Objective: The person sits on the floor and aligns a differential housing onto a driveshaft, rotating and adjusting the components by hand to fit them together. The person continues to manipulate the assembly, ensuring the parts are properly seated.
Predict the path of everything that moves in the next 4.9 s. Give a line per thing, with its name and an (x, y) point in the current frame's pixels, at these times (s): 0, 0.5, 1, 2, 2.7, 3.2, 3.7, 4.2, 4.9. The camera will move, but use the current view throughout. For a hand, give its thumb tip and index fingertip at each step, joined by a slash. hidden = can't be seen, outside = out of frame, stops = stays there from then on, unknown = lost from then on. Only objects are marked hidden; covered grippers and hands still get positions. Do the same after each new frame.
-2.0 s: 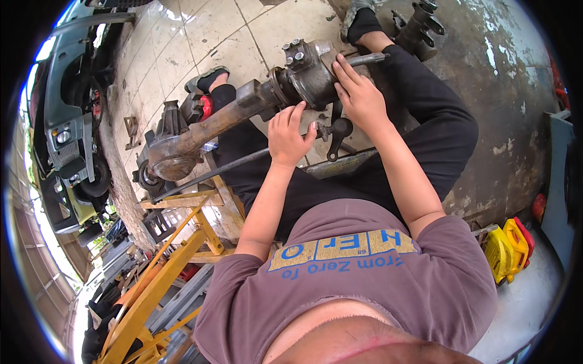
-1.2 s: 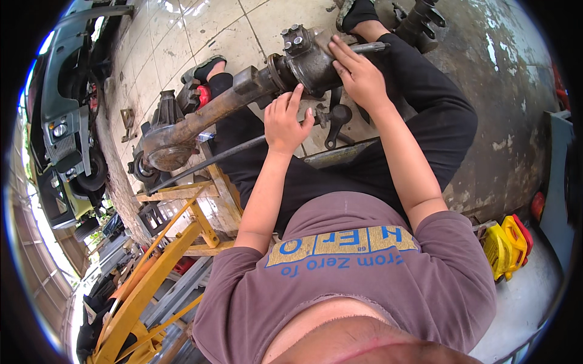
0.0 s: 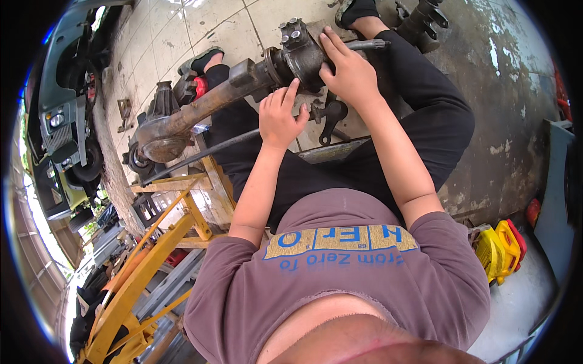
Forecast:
small piece of brown sandpaper: (322, 40) (320, 42) (325, 50) (324, 40) (329, 41) (327, 52) (328, 51) (330, 43) (326, 43)
right hand: (327, 66)/(322, 36) (331, 79)/(325, 48) (334, 86)/(327, 57) (338, 72)/(325, 46) (346, 67)/(333, 46) (345, 83)/(332, 59) (336, 79)/(331, 60) (338, 72)/(333, 52) (342, 70)/(334, 52)

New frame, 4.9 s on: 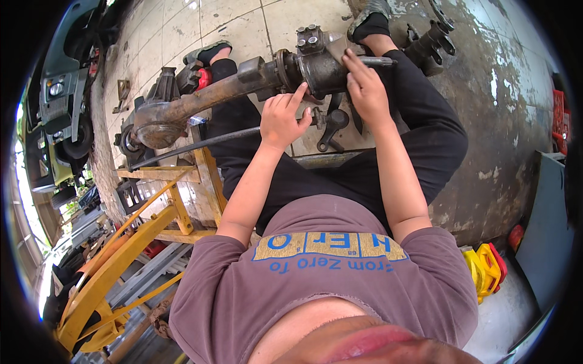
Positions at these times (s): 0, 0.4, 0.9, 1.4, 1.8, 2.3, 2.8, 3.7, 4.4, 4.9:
small piece of brown sandpaper: (339, 49) (358, 46) (343, 59) (337, 47) (343, 66) (344, 63) (344, 54) (347, 48) (359, 48) (351, 54)
right hand: (349, 77)/(345, 59) (358, 67)/(359, 48) (344, 93)/(342, 70) (347, 81)/(337, 61) (346, 91)/(338, 71) (346, 90)/(340, 72) (345, 83)/(340, 64) (354, 81)/(351, 59) (357, 68)/(359, 47) (356, 75)/(355, 57)

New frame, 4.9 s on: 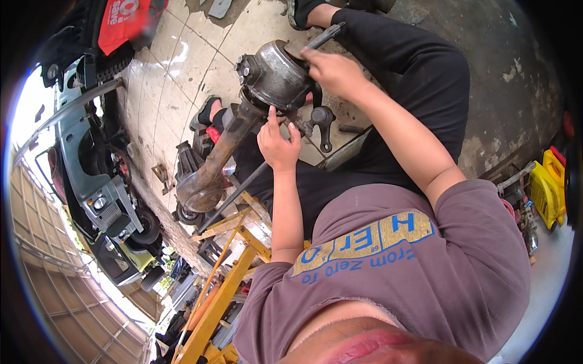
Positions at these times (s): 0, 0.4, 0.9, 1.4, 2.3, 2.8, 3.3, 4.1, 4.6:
small piece of brown sandpaper: (295, 51) (290, 56) (304, 62) (306, 63) (323, 57) (322, 56) (321, 57) (323, 60) (327, 62)
left hand: (290, 125)/(271, 106) (291, 126)/(271, 107) (291, 126)/(272, 107) (293, 122)/(274, 104) (298, 117)/(279, 99) (299, 118)/(280, 100) (299, 120)/(280, 102) (297, 117)/(276, 98) (302, 119)/(282, 99)
right hand: (313, 65)/(301, 50) (310, 82)/(296, 63) (321, 85)/(306, 67) (320, 85)/(306, 66) (335, 75)/(319, 58) (337, 73)/(320, 53) (338, 79)/(318, 56) (335, 73)/(317, 53) (339, 74)/(318, 53)

